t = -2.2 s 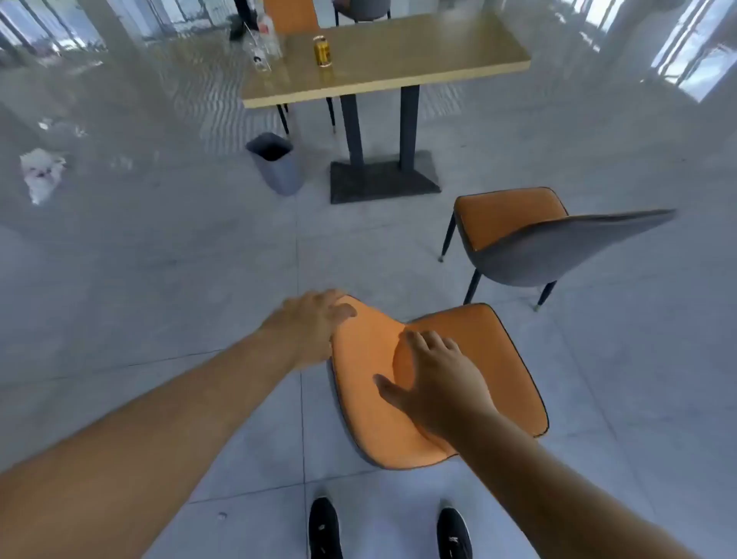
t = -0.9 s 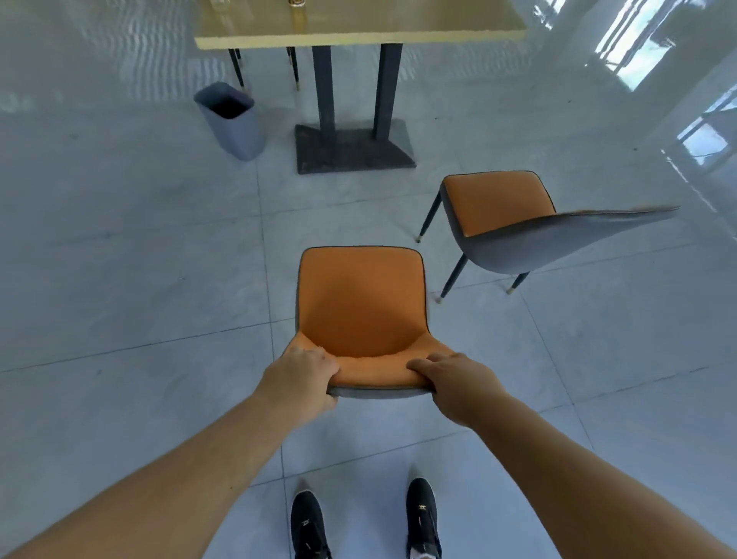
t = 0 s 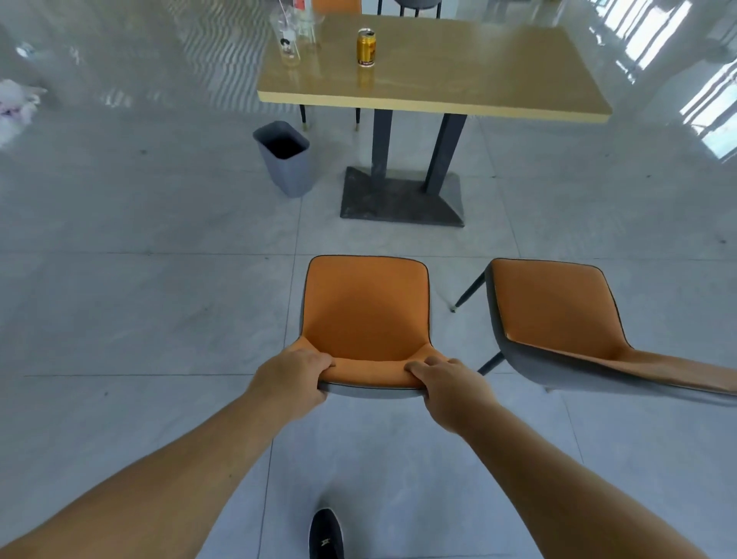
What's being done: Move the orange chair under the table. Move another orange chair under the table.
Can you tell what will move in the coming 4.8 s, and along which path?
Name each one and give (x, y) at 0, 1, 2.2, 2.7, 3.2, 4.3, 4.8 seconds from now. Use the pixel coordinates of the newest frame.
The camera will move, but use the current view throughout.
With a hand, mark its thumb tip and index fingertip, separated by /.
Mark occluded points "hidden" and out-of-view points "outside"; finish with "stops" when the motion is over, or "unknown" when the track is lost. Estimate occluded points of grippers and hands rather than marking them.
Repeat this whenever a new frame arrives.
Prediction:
orange chair with grey back: (366, 326) (383, 187) stops
orange chair with grey back: (570, 334) (570, 334) (570, 334) (578, 328) (580, 329) (549, 249) (539, 189)
left hand: (329, 383)/(333, 366) (358, 181)/(362, 173) (669, 246)/(654, 222) outside outside/(718, 380) (612, 258)/(602, 242) (579, 187)/(570, 175)
right hand: (424, 383)/(405, 364) (426, 188)/(412, 180) (716, 264)/outside outside outside (660, 266)/(639, 250) (622, 193)/(605, 184)

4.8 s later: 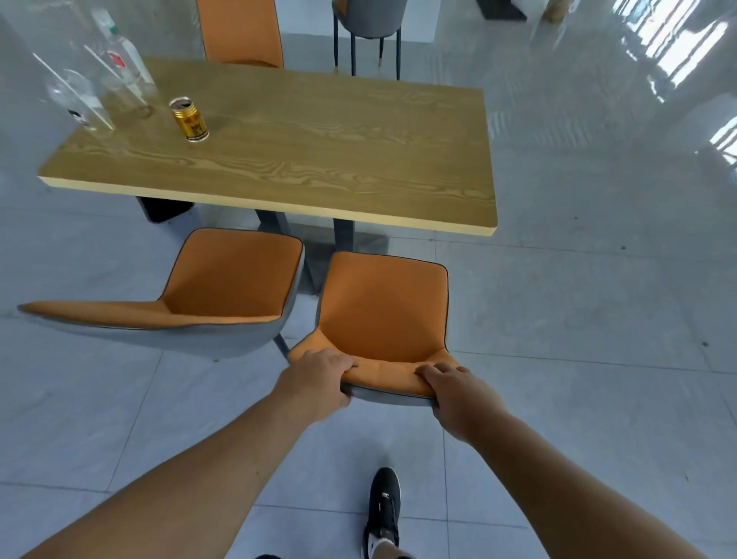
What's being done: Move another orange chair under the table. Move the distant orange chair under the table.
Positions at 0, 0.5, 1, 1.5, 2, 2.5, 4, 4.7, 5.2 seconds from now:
orange chair with grey back: (207, 300) (201, 295) (200, 295) (200, 294) (190, 264) stops
orange chair with grey back: (382, 328) (390, 326) (381, 325) (363, 319) (361, 294) stops
left hand: (353, 391)/(357, 360) (252, 341)/(253, 318) (152, 350)/(156, 335) (188, 356)/(185, 330) (547, 44)/outside outside outside outside outside
right hand: (433, 396)/(417, 373) (365, 374)/(366, 355) (320, 365)/(320, 362) (275, 364)/(292, 348) (620, 85)/(671, 32) outside outside outside outside

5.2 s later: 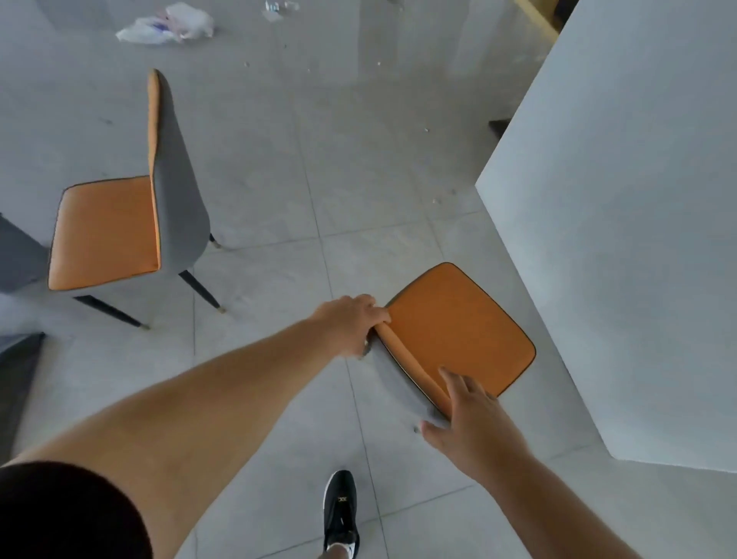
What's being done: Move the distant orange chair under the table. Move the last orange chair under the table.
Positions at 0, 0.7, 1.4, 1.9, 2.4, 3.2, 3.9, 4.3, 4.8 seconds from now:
orange chair with grey back: (443, 346) (373, 345) (173, 460) (68, 465) outside outside outside stops
orange chair with grey back: (132, 219) (132, 219) (132, 219) (132, 219) (132, 219) (132, 219) (129, 196) (135, 204) (107, 219)
left hand: (362, 346)/(386, 322) (314, 428)/(314, 414) outside (67, 529)/(32, 524) outside outside (143, 112)/(114, 130) (169, 129)/(150, 133) (123, 144)/(112, 145)
right hand: (417, 418)/(441, 363) (413, 446)/(390, 409) (229, 430)/(203, 453) (96, 416)/(79, 432) outside outside (124, 95)/(106, 88) (170, 95)/(147, 98) (128, 111)/(104, 118)

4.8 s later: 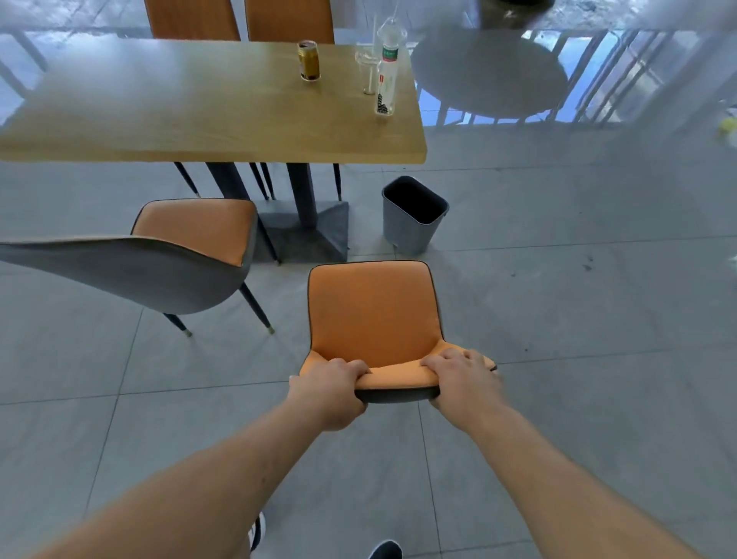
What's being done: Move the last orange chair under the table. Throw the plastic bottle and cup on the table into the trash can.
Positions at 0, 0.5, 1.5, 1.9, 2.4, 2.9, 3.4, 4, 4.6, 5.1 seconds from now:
orange chair with grey back: (173, 256) (173, 256) (162, 241) (156, 236) (152, 237) (150, 235) (139, 229) (186, 203) stops
orange chair with grey back: (378, 328) (333, 265) (326, 242) (322, 241) (297, 239) (295, 241) (282, 237) (300, 240) stops
left hand: (363, 400)/(370, 381) (284, 281)/(298, 267) (132, 246)/(135, 243) (132, 250)/(126, 250) (135, 257)/(127, 250) (141, 252)/(132, 250) (126, 248)/(119, 249) (140, 179)/(142, 181) outside outside
right hand: (433, 392)/(421, 362) (345, 285)/(343, 263) (261, 249)/(262, 243) (262, 250)/(262, 246) (233, 258)/(233, 252) (230, 257)/(229, 254) (206, 253)/(209, 253) (179, 173)/(219, 179) outside outside

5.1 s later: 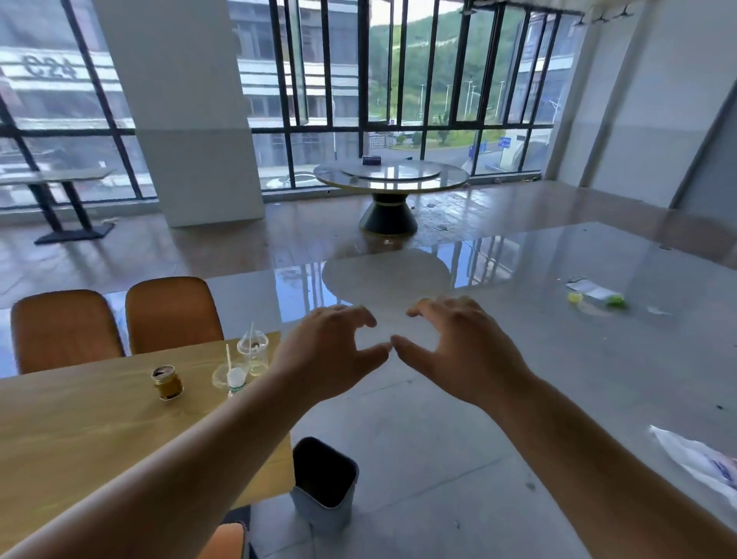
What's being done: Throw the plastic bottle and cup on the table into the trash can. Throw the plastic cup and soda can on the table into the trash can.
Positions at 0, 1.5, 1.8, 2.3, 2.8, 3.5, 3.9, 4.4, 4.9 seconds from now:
plastic bottle with white cap: (236, 383) (236, 383) (238, 390) (271, 380) (319, 372) (331, 409) (316, 406) hidden hidden
clear plastic cup with domed lid: (254, 352) (254, 352) (254, 352) (250, 351) (319, 356) (305, 415) hidden hidden hidden
left hand: (391, 343)/(373, 319) (256, 345)/(214, 374) (254, 369)/(229, 387) (277, 361)/(267, 375) (319, 355)/(314, 375) (329, 396)/(326, 416) (321, 394)/(318, 413) (240, 335)/(218, 360) (237, 360)/(212, 384)
right hand: (394, 337)/(410, 312) (288, 321)/(263, 305) (275, 330)/(247, 313) (267, 346)/(237, 344) (334, 343)/(308, 356) (317, 406)/(286, 410) (315, 377)/(307, 385) (214, 336)/(188, 331) (187, 377)/(157, 377)

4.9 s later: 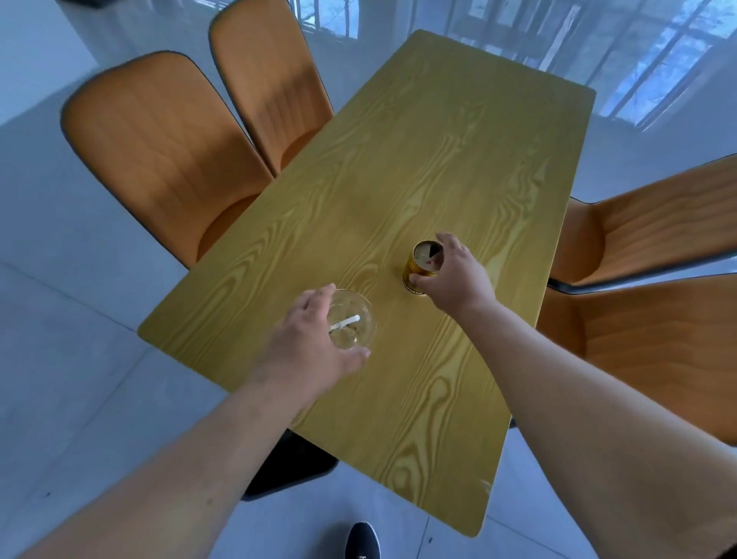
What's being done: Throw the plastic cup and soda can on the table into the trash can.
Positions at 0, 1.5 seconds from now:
clear plastic cup with flat lid and straw: (347, 323) (210, 460)
gold soda can: (423, 265) (285, 453)
left hand: (368, 349)/(326, 279) (220, 497)/(194, 433)
right hand: (412, 276)/(437, 238) (261, 477)/(293, 439)

